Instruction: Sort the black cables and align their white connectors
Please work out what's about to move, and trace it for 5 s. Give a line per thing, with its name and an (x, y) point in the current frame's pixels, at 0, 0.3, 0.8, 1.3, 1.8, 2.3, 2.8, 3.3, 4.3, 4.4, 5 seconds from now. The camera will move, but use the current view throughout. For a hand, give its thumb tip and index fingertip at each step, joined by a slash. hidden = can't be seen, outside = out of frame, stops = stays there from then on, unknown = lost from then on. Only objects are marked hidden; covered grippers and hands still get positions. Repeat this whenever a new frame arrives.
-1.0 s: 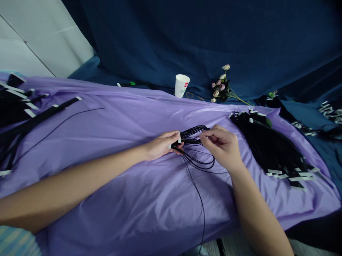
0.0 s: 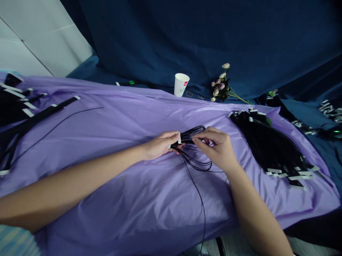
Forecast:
black cable bundle with white connectors: (190, 144) (189, 142) (187, 141) (194, 139) (192, 133) (194, 137) (194, 140) (193, 142) (191, 142) stops
left hand: (183, 136)/(180, 142) (183, 136)/(180, 142) (182, 135)/(180, 141) (179, 131)/(177, 137) (176, 129)/(176, 134) (178, 131)/(177, 137) (181, 132)/(178, 139) (184, 137)/(179, 144) stops
right hand: (195, 139)/(192, 140) (193, 140)/(190, 142) (191, 140)/(188, 142) (208, 129)/(211, 124) (205, 144)/(203, 140) (223, 124)/(220, 123) (246, 122)/(243, 116) (200, 140)/(200, 142) (198, 140)/(198, 144) (198, 140)/(198, 145) (195, 138)/(192, 139)

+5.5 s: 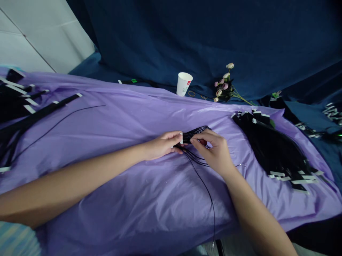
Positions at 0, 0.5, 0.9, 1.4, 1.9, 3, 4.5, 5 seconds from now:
black cable bundle with white connectors: (190, 141) (190, 140) (190, 139) (193, 128) (182, 151) hidden outside outside
left hand: (185, 137)/(185, 141) (185, 136)/(185, 140) (184, 134)/(186, 138) (188, 131)/(184, 136) (168, 171)/(173, 154) unknown
right hand: (193, 140)/(191, 142) (193, 138)/(191, 142) (192, 137)/(189, 139) (189, 134)/(186, 135) (172, 159)/(169, 154) unknown

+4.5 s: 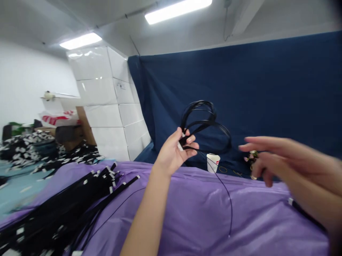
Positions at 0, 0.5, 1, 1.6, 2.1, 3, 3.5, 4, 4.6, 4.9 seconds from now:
black cable bundle with white connectors: (203, 126) (221, 125) (193, 125) (199, 148) (229, 143) (239, 159) (240, 163) (236, 163) (231, 161) (230, 161)
left hand: (180, 128)/(187, 135) (191, 132)/(199, 139) (191, 135)/(190, 144) (197, 149)/(190, 158) (199, 134)/(204, 144) (213, 143)/(212, 156) (213, 145)/(215, 162) (213, 145)/(216, 161) (220, 148)/(218, 164) (220, 146)/(219, 163)
right hand: (252, 166)/(238, 148) (245, 161)/(238, 155) (264, 146)/(259, 136) (305, 148)/(324, 133) (329, 161)/(325, 160) (264, 149)/(263, 157) (260, 152)/(266, 163) (252, 152)/(257, 160) (230, 157)/(229, 162) (229, 156)/(227, 161)

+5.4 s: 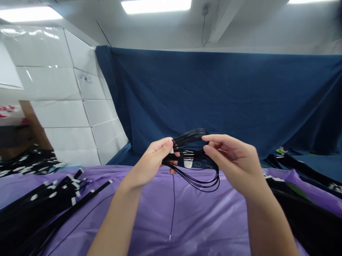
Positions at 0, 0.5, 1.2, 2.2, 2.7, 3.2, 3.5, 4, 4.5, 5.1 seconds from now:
black cable bundle with white connectors: (194, 156) (190, 150) (183, 131) (187, 140) (195, 150) (194, 155) (193, 156) (194, 156) stops
left hand: (177, 140)/(178, 154) (173, 136)/(173, 148) (158, 128)/(162, 137) (168, 133)/(170, 143) (174, 136)/(176, 149) (177, 140)/(179, 154) (178, 141)/(179, 155) (179, 141)/(178, 157) (181, 142)/(180, 158) (185, 146)/(182, 160)
right hand: (205, 149)/(201, 142) (203, 161)/(205, 147) (190, 186)/(182, 180) (255, 134)/(239, 132) (266, 127)/(248, 130) (205, 151)/(203, 156) (203, 152)/(202, 157) (205, 152)/(204, 158) (204, 155)/(207, 166) (204, 152)/(207, 166)

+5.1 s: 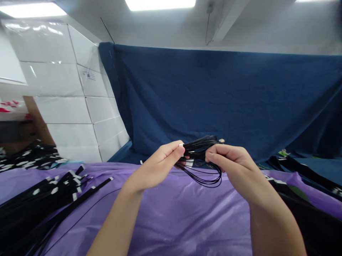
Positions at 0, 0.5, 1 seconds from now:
right hand: (207, 152)/(210, 166) (196, 155)/(193, 157) (196, 158)/(193, 160)

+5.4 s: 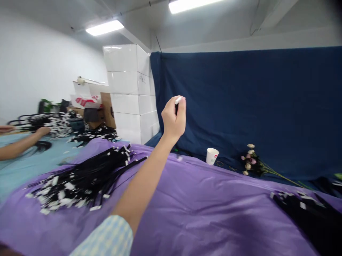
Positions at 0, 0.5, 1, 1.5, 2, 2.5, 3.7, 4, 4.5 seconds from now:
black cable bundle with white connectors: (177, 108) (210, 145) (216, 146) (204, 142) (202, 140) (211, 144) (231, 135) (237, 144) (231, 156)
left hand: (183, 99)/(186, 100) (203, 112)/(210, 115) (203, 112)/(212, 112) (170, 118)/(176, 115) (167, 121)/(174, 118) (182, 119)/(188, 115) (211, 117)/(223, 117) (226, 126)/(233, 128) (231, 138)/(231, 138)

